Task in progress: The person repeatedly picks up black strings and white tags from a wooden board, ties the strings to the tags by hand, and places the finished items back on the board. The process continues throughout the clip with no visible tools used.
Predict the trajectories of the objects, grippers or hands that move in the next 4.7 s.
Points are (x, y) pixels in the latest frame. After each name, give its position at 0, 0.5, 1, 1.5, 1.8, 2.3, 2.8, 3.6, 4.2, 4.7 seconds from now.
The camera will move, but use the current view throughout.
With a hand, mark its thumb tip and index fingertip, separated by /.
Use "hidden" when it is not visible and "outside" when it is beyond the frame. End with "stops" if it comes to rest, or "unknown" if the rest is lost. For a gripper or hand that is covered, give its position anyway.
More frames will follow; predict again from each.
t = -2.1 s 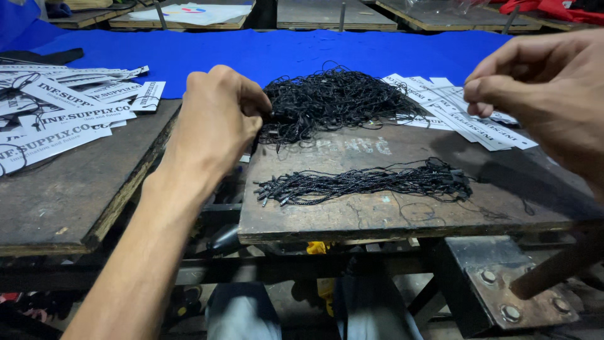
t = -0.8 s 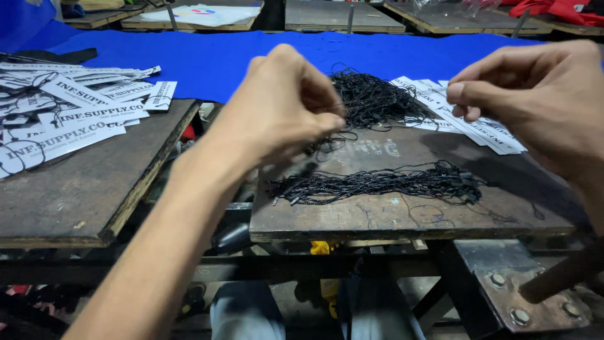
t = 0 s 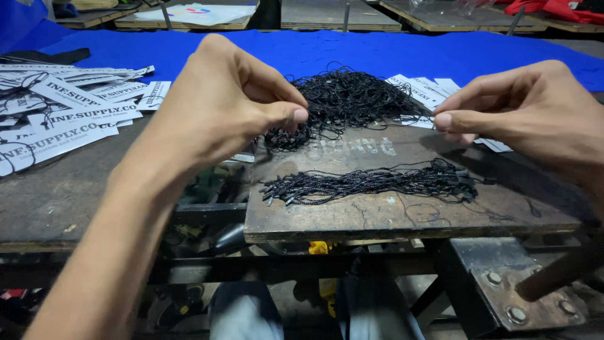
black tag string: (370, 120) (383, 133) (385, 161) (397, 176) hidden hidden hidden hidden hidden hidden
tangled pile of black strings: (338, 102) (338, 102) (338, 102) (338, 102) (338, 102) (349, 95) (336, 99) (349, 99) (338, 100) (334, 98)
left hand: (312, 117)/(312, 113) (299, 148)/(301, 147) (309, 179)/(290, 189) (314, 193)/(293, 198) (302, 128)/(273, 186) (310, 123)/(317, 103) (317, 89)/(334, 81) (326, 102)/(322, 90) (315, 95)/(323, 87) (314, 105)/(321, 68)
right hand: (438, 126)/(434, 122) (470, 143)/(467, 122) (476, 164)/(470, 149) (484, 168)/(476, 163) (486, 128)/(488, 138) (399, 98)/(397, 99) (341, 117)/(342, 117) (359, 67)/(355, 66) (361, 90)/(338, 89) (340, 107)/(339, 105)

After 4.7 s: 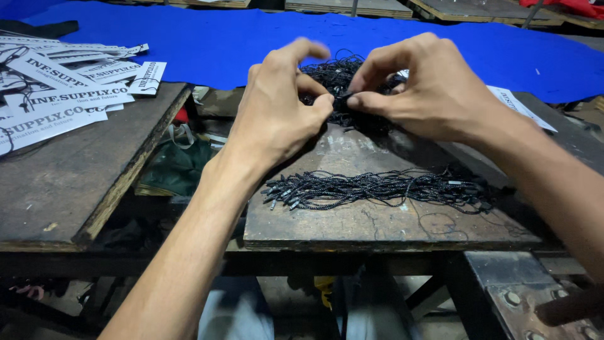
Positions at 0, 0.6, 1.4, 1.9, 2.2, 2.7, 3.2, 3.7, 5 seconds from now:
black tag string: hidden hidden hidden hidden hidden (359, 85) (376, 80) (365, 108) (375, 123)
tangled pile of black strings: (347, 93) (359, 96) (364, 97) (364, 97) (360, 97) (364, 100) (371, 96) (356, 99) (357, 97)
left hand: (323, 99)/(333, 56) (356, 88)/(358, 76) (356, 69)/(352, 78) (357, 72)/(353, 75) (350, 73)/(350, 79) (349, 86)/(358, 80) (338, 102)/(351, 68) (316, 103)/(327, 104) (306, 113)/(312, 134)
right hand: (351, 102)/(350, 100) (366, 91)/(367, 92) (378, 86)/(377, 79) (374, 77)/(376, 70) (380, 109)/(368, 112) (358, 85)/(347, 73) (407, 56)/(402, 62) (402, 101)/(402, 100) (433, 120)/(430, 119)

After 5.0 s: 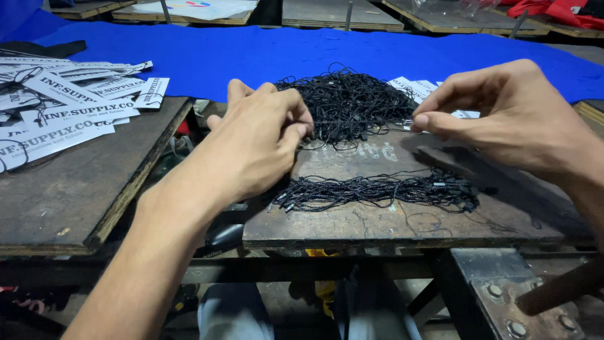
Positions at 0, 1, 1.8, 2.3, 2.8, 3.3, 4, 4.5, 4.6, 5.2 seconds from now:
black tag string: (363, 129) (383, 145) (365, 145) (371, 181) hidden hidden hidden hidden hidden hidden
black tag string: hidden hidden hidden hidden hidden (360, 137) (403, 119) (389, 126) (390, 131) (381, 126)
tangled pile of black strings: (344, 106) (343, 108) (345, 108) (345, 108) (345, 108) (345, 108) (367, 100) (356, 104) (355, 104) (350, 105)
left hand: (300, 122)/(306, 140) (332, 157)/(311, 168) (289, 146)/(283, 163) (293, 192)/(278, 202) (322, 150)/(321, 152) (335, 127)/(338, 152) (361, 131)/(361, 129) (323, 120)/(330, 114) (337, 130)/(332, 120) (306, 114)/(303, 119)
right hand: (417, 126)/(414, 125) (434, 136)/(436, 134) (445, 151)/(439, 140) (465, 193)/(452, 179) (404, 145)/(398, 143) (375, 132)/(377, 145) (442, 103)/(455, 115) (457, 132)/(459, 139) (446, 141)/(449, 146) (454, 134)/(465, 138)

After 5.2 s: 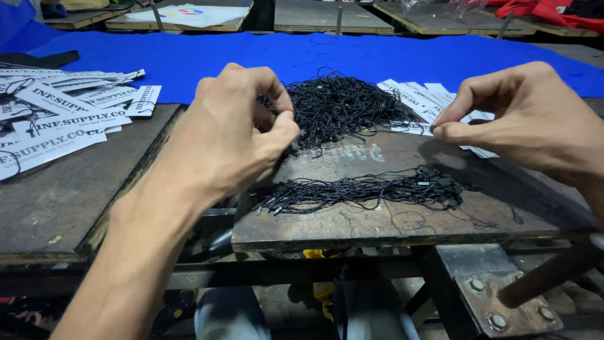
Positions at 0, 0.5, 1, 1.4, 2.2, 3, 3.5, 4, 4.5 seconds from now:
black tag string: (364, 128) (362, 138) (365, 178) hidden hidden hidden hidden hidden hidden
black tag string: hidden hidden hidden hidden (334, 136) (356, 130) (362, 123) (359, 130) (361, 148)
tangled pile of black strings: (332, 109) (326, 110) (326, 110) (326, 110) (326, 110) (330, 110) (330, 110) (320, 112) (320, 112)
left hand: (291, 119)/(289, 123) (284, 139)/(280, 137) (293, 173)/(275, 190) (287, 150)/(289, 139) (342, 155)/(334, 110) (278, 127)/(283, 134) (287, 110)/(298, 112) (289, 133)/(291, 135) (269, 175)/(270, 167)
right hand: (436, 134)/(447, 138) (450, 144)/(440, 136) (459, 184)/(439, 168) (399, 145)/(398, 147) (332, 124)/(335, 139) (413, 136)/(417, 148) (427, 133)/(431, 149) (428, 131)/(433, 142) (452, 142)/(452, 126)

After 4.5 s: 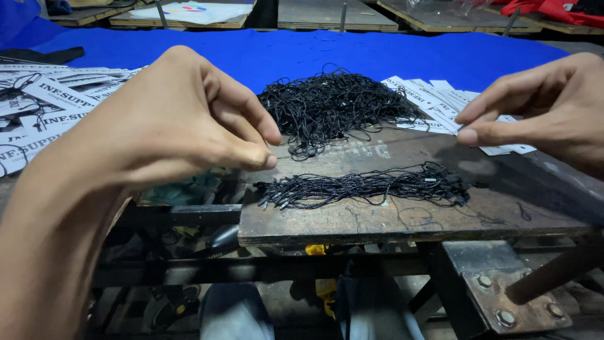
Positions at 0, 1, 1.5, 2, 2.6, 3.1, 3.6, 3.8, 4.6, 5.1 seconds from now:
black tag string: hidden hidden hidden hidden (369, 108) (366, 113) (374, 102) (382, 98) (404, 104) (401, 107)
tangled pile of black strings: (330, 107) (330, 107) (316, 106) (340, 108) (351, 111) (348, 112) (347, 105) (346, 104) (351, 102) (340, 102)
left hand: (276, 169)/(277, 161) (276, 144)/(275, 167) (278, 143)/(276, 146) (332, 99)/(335, 92) (363, 95)/(364, 103) (364, 98)/(360, 91) (333, 130)/(328, 124) (308, 116)/(310, 113) (339, 124)/(335, 124) (289, 116)/(294, 100)
right hand: (460, 138)/(460, 122) (326, 160)/(320, 161) (313, 148)/(321, 155) (371, 121)/(371, 108) (369, 113)/(361, 100) (365, 125)/(364, 116) (404, 102)/(403, 94) (423, 95)/(427, 93) (462, 100)/(462, 94) (488, 107)/(488, 104)

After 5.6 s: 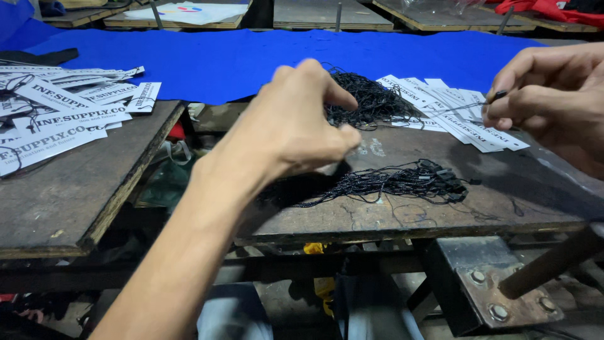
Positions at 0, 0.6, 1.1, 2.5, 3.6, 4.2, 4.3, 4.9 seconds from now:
black tag string: (425, 116) (404, 116) (396, 116) (426, 110) (379, 150) (372, 176) hidden hidden
tangled pile of black strings: (347, 100) (338, 101) (332, 102) (314, 104) stops
left hand: (344, 138)/(356, 106) (324, 131)/(320, 134) (307, 128)/(306, 130) (405, 144)/(395, 151) (286, 167)/(288, 164) (284, 196)/(288, 158) (266, 193)/(282, 149) (291, 148)/(306, 119)
right hand: (494, 101)/(491, 100) (487, 117)/(487, 113) (482, 116)/(482, 111) (460, 90)/(459, 88) (472, 155)/(475, 144) (482, 165)/(460, 161) (484, 155)/(466, 153) (311, 155)/(302, 145)

